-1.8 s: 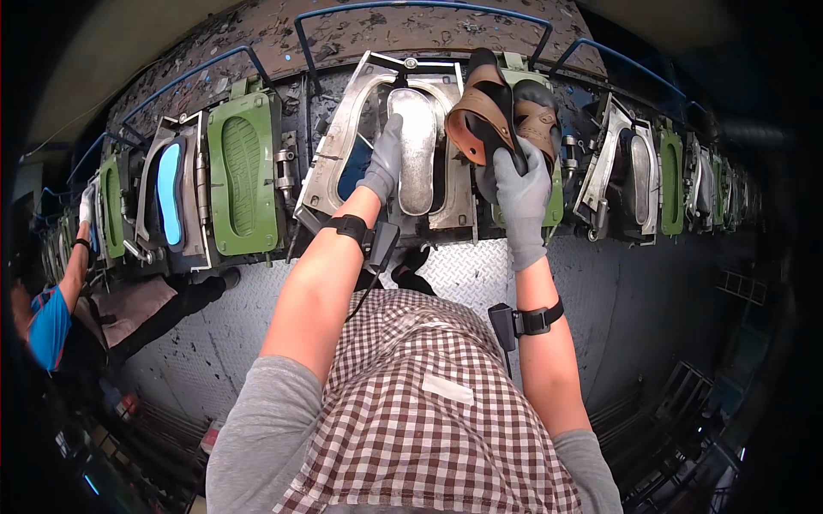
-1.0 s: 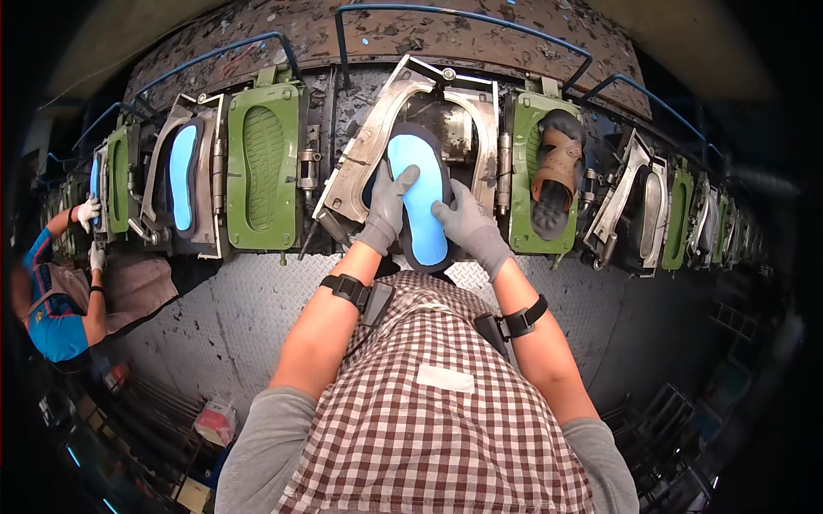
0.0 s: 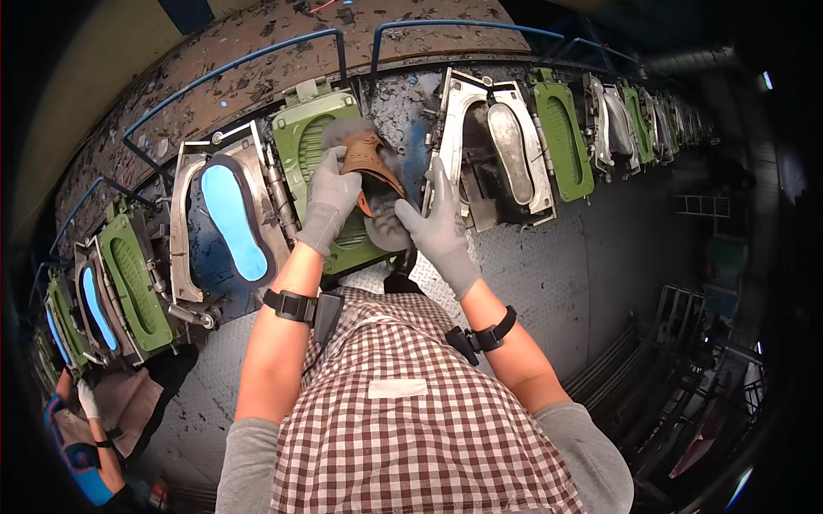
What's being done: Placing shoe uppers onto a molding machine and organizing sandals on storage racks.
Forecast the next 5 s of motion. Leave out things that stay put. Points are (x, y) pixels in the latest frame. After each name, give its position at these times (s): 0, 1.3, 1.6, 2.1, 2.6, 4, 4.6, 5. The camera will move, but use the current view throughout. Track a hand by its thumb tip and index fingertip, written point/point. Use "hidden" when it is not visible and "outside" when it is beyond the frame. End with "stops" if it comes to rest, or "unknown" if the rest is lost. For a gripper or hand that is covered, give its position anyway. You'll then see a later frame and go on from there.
brown sandal upper with blue insole: (369, 180) (523, 170) (515, 169) (530, 143) (518, 144) hidden hidden hidden
left hand: (356, 176)/(346, 148) (498, 212)/(495, 198) (491, 164)/(480, 160) (503, 134)/(481, 123) (494, 139)/(464, 129) (644, 333)/(641, 328) (648, 453)/(648, 455) (636, 485)/(637, 487)
right hand: (407, 202)/(441, 161) (518, 194)/(506, 179) (504, 182)/(503, 166) (516, 150)/(512, 127) (523, 150)/(521, 124) (612, 410)/(609, 409) (608, 470)/(606, 471) (624, 493)/(622, 496)

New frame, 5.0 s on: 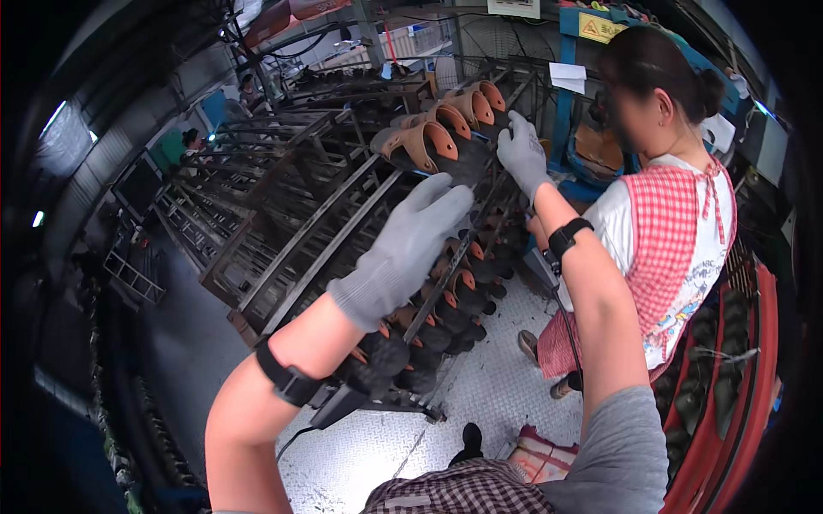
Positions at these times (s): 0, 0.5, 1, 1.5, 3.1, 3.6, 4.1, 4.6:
brown sandal upper with blue insole: (424, 146) (392, 155) (316, 256) outside hidden hidden hidden hidden
brown sandal upper with blue insole: (446, 126) (427, 133) (276, 233) outside hidden hidden hidden hidden
brown sandal upper with blue insole: (469, 111) (449, 120) (429, 224) outside hidden hidden hidden hidden
brown sandal upper with blue insole: (487, 99) (467, 111) (427, 183) outside hidden hidden hidden hidden
left hand: (465, 237)/(469, 208) (437, 144)/(415, 146) (321, 229)/(324, 203) outside unknown
right hand: (507, 131)/(515, 116) (460, 121)/(465, 116) (448, 214)/(439, 179) outside unknown

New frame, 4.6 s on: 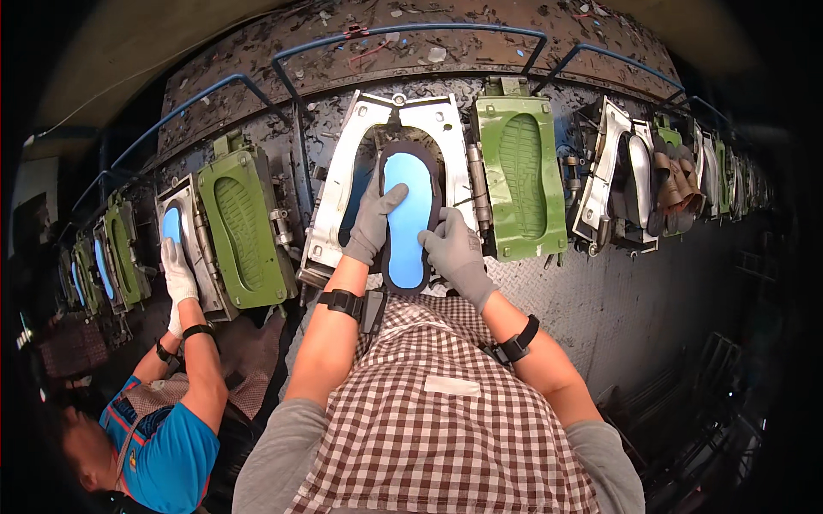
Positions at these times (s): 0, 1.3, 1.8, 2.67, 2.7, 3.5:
brown sandal upper with blue insole: (406, 218) (438, 200) stops
brown sandal upper with blue insole: (669, 182) (678, 173) (630, 185) (642, 184) (646, 184) (657, 191)
brown sandal upper with blue insole: (683, 182) (683, 182) (683, 182) (683, 182) (683, 182) (722, 194)
brown sandal upper with blue insole: (694, 185) (694, 185) (694, 185) (694, 185) (694, 185) (734, 186)
left hand: (408, 185)/(397, 156) (623, 170)/(613, 171) (633, 245)/(616, 235) (637, 165)/(619, 155) (638, 166)/(620, 154) (718, 195)/(713, 174)
right hand: (423, 233)/(440, 216) (682, 191)/(682, 176) (623, 226)/(614, 216) (646, 191)/(645, 166) (648, 191)/(647, 167) (737, 202)/(745, 194)

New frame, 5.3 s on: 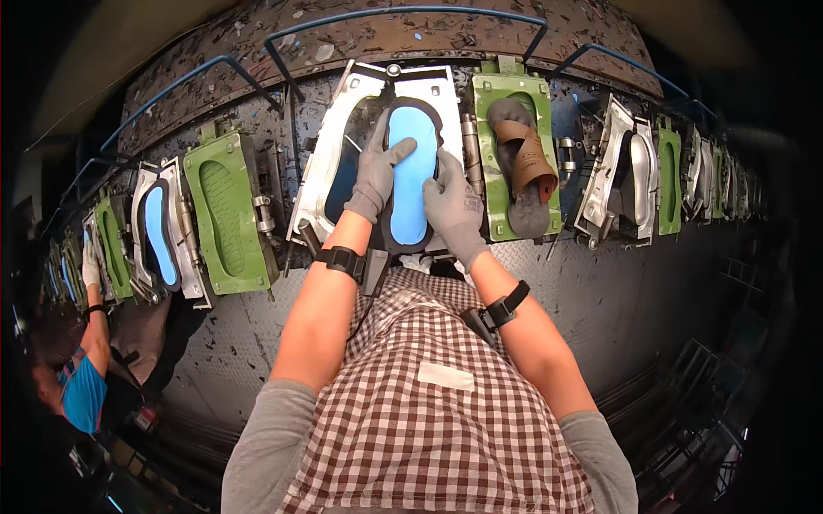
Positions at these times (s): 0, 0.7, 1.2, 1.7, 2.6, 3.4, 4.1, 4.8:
brown sandal upper with blue insole: (410, 175) (426, 162) (426, 162) (426, 162) (426, 162) (426, 162) hidden hidden
brown sandal upper with blue insole: (523, 164) (566, 173) (673, 169) (628, 168) (645, 176) (660, 185) hidden hidden
left hand: (415, 142)/(387, 110) (560, 170)/(547, 131) (628, 172)/(616, 169) (621, 237)/(612, 226) (631, 158)/(618, 155) (666, 206)/(662, 186) (682, 310)/(680, 309) (645, 419)/(642, 416)
right hand: (432, 182)/(444, 152) (589, 206)/(600, 187) (679, 194)/(676, 182) (635, 213)/(628, 198) (640, 181)/(641, 161) (660, 302)/(658, 294) (620, 388)/(615, 387) (586, 423)/(582, 422)

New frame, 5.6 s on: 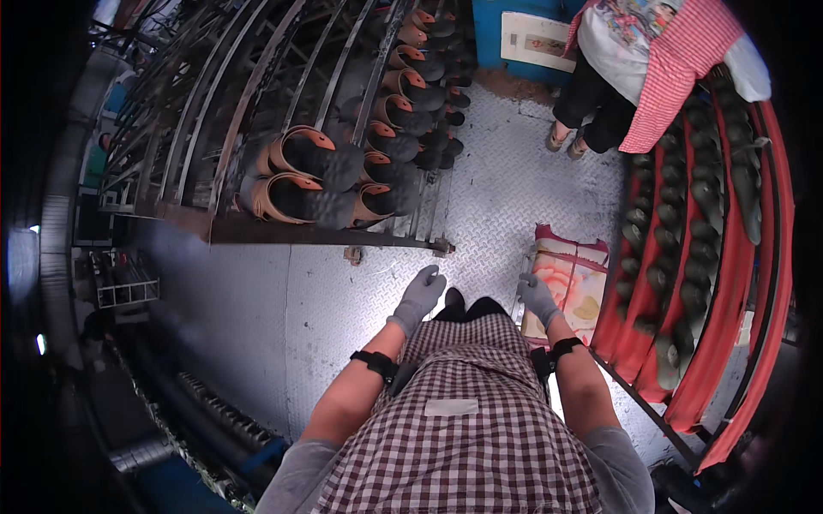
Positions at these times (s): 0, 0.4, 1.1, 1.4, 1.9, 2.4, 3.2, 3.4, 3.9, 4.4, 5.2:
pair of brown sandal uppers: hidden hidden (459, 158) (439, 157) (482, 184) (475, 247) (495, 413) (503, 442) (487, 505) outside outside
pair of brown sandal uppers: hidden hidden (471, 104) (451, 108) (506, 153) (494, 211) (429, 324) (397, 376) (365, 470) outside outside
left hand: (444, 278)/(438, 268) (476, 204)/(462, 201) (446, 172)/(433, 179) (450, 159)/(429, 172) (481, 195)/(485, 194) (485, 269)/(486, 267) (503, 412)/(499, 408) (507, 444)/(506, 440) (490, 507)/(492, 502) outside outside
right hand: (520, 285)/(517, 279) (534, 204)/(535, 199) (478, 115)/(479, 101) (454, 114)/(456, 101) (507, 160)/(510, 156) (508, 218)/(503, 222) (432, 319)/(438, 309) (399, 373)/(400, 366) (367, 466)/(364, 459) outside outside

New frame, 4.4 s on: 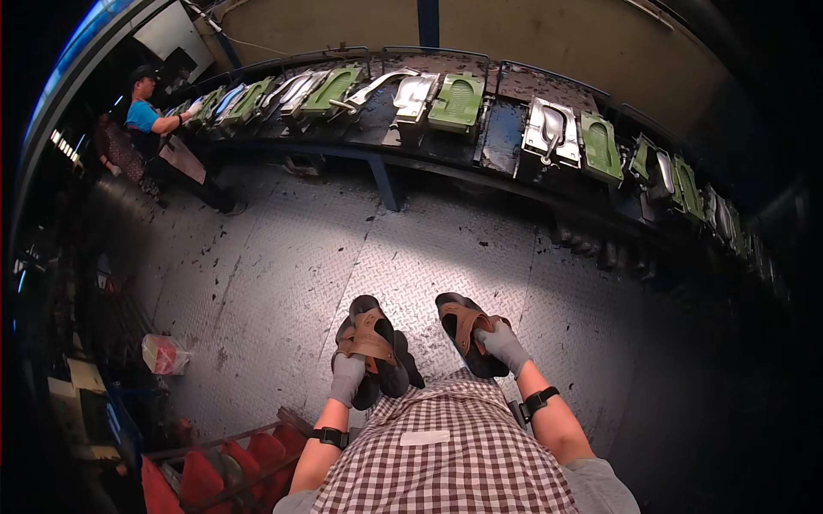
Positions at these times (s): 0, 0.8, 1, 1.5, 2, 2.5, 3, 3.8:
pair of brown sandal uppers: (373, 350) (517, 173) (558, 142) (584, 130) (577, 134) (568, 139) (558, 145) hidden
pair of brown sandal uppers: (471, 333) (596, 219) (618, 189) (623, 165) (615, 165) (605, 165) (593, 166) hidden
left hand: (362, 345)/(361, 340) (516, 192)/(509, 183) (559, 165)/(548, 163) (592, 158)/(579, 152) (383, 369)/(364, 369) outside (553, 217)/(536, 201) (608, 187)/(608, 164)
right hand: (477, 332)/(481, 330) (601, 233)/(609, 228) (627, 203)/(632, 202) (623, 186)/(625, 191) (473, 209)/(466, 204) outside outside (597, 443)/(595, 441)

